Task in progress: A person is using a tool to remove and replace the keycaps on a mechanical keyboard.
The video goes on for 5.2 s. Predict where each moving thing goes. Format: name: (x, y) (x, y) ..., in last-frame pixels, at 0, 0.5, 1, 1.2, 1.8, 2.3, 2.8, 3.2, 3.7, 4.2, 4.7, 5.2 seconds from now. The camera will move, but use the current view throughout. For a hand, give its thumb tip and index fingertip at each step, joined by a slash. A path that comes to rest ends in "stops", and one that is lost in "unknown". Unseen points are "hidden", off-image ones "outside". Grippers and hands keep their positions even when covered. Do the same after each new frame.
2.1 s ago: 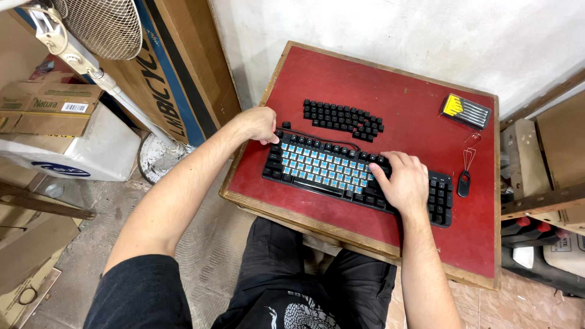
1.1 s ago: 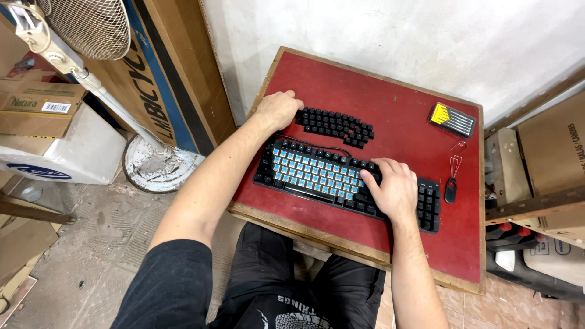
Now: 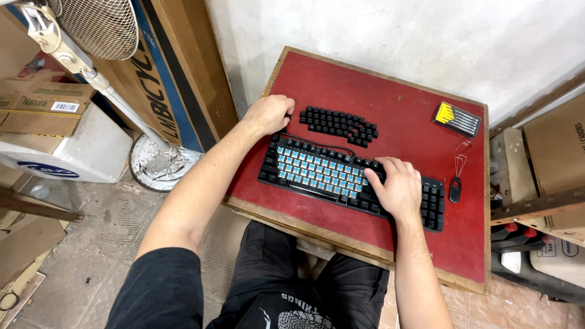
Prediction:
black keycap: (287, 116) (278, 145) (280, 149) (280, 150) (281, 151) (281, 151) (281, 151) (281, 151) hidden hidden hidden hidden
black keycap: (309, 109) (309, 109) (309, 109) (309, 109) (309, 109) (309, 111) (298, 114) (289, 115) (285, 149) (283, 150) (286, 154) (289, 154)
left hand: (286, 121)/(287, 115) (276, 149)/(280, 143) (277, 151)/(277, 150) (274, 146)/(277, 150) (279, 140)/(277, 145) (296, 114)/(309, 111) (294, 109)/(294, 105) (289, 121)/(290, 113) (284, 155)/(288, 148) stops

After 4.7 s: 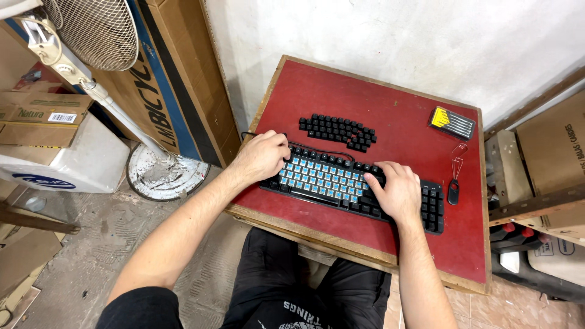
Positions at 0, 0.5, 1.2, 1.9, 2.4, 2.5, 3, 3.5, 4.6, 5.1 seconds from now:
black keycap: (314, 116) (314, 116) (314, 116) (313, 115) (312, 110) (310, 118) (300, 157) (296, 159) stops
left hand: (281, 157)/(283, 159) (281, 157)/(286, 157) (283, 150)/(286, 147) stops
right hand: (366, 174)/(376, 166) (367, 174)/(376, 166) (365, 148)/(371, 142) (321, 115)/(318, 115) (312, 115)/(313, 110) (310, 122)/(309, 115) (303, 163)/(301, 157) (300, 162)/(300, 160) (317, 145)/(309, 142) (330, 120)/(323, 118)

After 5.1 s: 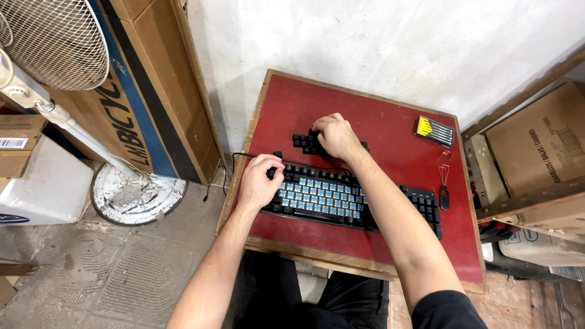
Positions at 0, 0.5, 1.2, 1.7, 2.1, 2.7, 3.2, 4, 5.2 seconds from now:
black keycap: (313, 133) (309, 129) (306, 170) (305, 180) stops
black keycap: (321, 134) (321, 134) (321, 134) (321, 134) (321, 134) (322, 135) (316, 130) (314, 133) (313, 182)
right hand: (323, 134)/(315, 132) (312, 129)/(311, 128) (309, 170)/(306, 167) (307, 184)/(305, 181) (310, 184)/(306, 183) (333, 146)/(324, 137) (325, 133)/(316, 127) (316, 136)/(314, 131) (314, 183)/(314, 182)

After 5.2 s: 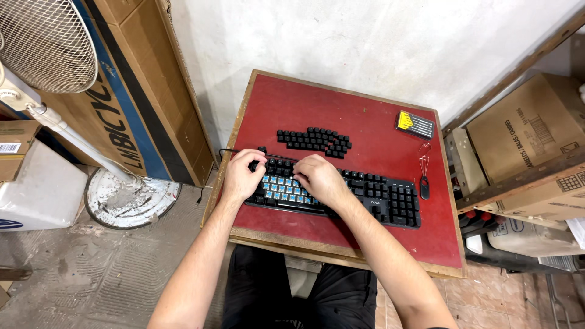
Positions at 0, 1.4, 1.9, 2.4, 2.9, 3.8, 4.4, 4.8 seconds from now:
black keycap: (311, 130) (311, 129) (306, 126) (302, 122) (303, 165) (299, 173) stops
right hand: (297, 175)/(296, 174) (324, 135)/(313, 125) (312, 127)/(305, 123) (305, 127)/(302, 124) (306, 168)/(298, 160) (303, 179)/(300, 172) (320, 138)/(318, 130) (317, 127)/(313, 123)

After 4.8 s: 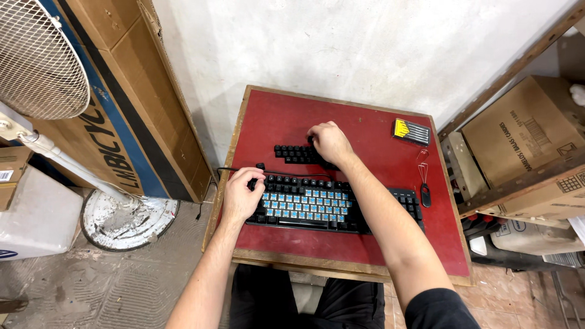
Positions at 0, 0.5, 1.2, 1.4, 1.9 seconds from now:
black keycap: (311, 139) (307, 140) (311, 188) stops
right hand: (314, 140)/(310, 136) (310, 141)/(307, 138) (314, 192)/(310, 185) (313, 194)/(311, 188) (313, 195)/(311, 193)

